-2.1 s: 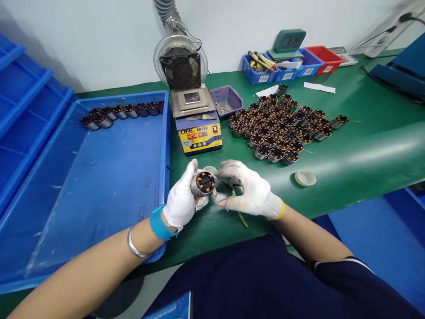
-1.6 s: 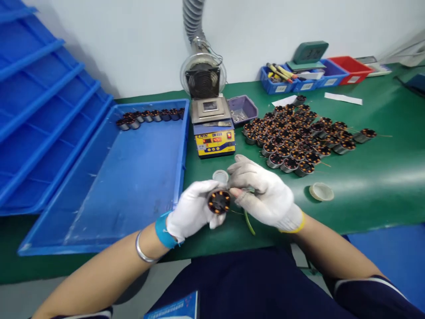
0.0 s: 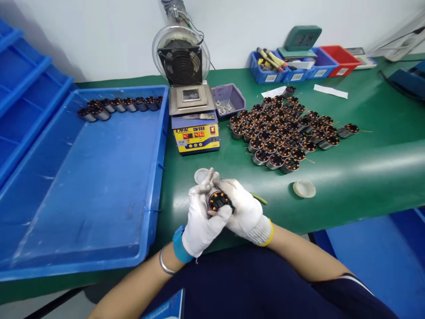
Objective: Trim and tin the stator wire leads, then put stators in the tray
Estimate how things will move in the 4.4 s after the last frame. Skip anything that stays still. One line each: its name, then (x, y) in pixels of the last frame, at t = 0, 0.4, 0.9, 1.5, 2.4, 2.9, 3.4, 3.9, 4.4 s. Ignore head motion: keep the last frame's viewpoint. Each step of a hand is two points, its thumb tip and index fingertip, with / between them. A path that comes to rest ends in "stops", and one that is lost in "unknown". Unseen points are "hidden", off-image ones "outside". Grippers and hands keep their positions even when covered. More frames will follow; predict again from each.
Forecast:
copper-wound cylindrical stator: (219, 202) (227, 200) (233, 194) (223, 176) (214, 168) (210, 158) (190, 61) (189, 59) (196, 89)
left hand: (231, 204)/(212, 187) (214, 197)/(215, 201) (201, 194)/(203, 209) (200, 191)/(203, 202) (231, 214)/(229, 225) (227, 212)/(229, 211) (222, 204)/(228, 206) (223, 203)/(228, 208) (210, 199)/(219, 197)
right hand: (211, 207)/(212, 182) (223, 210)/(221, 188) (231, 202)/(225, 181) (222, 185)/(217, 165) (215, 175)/(208, 162) (204, 159)/(211, 153) (192, 76)/(197, 70) (181, 73)/(195, 67) (186, 90)/(196, 90)

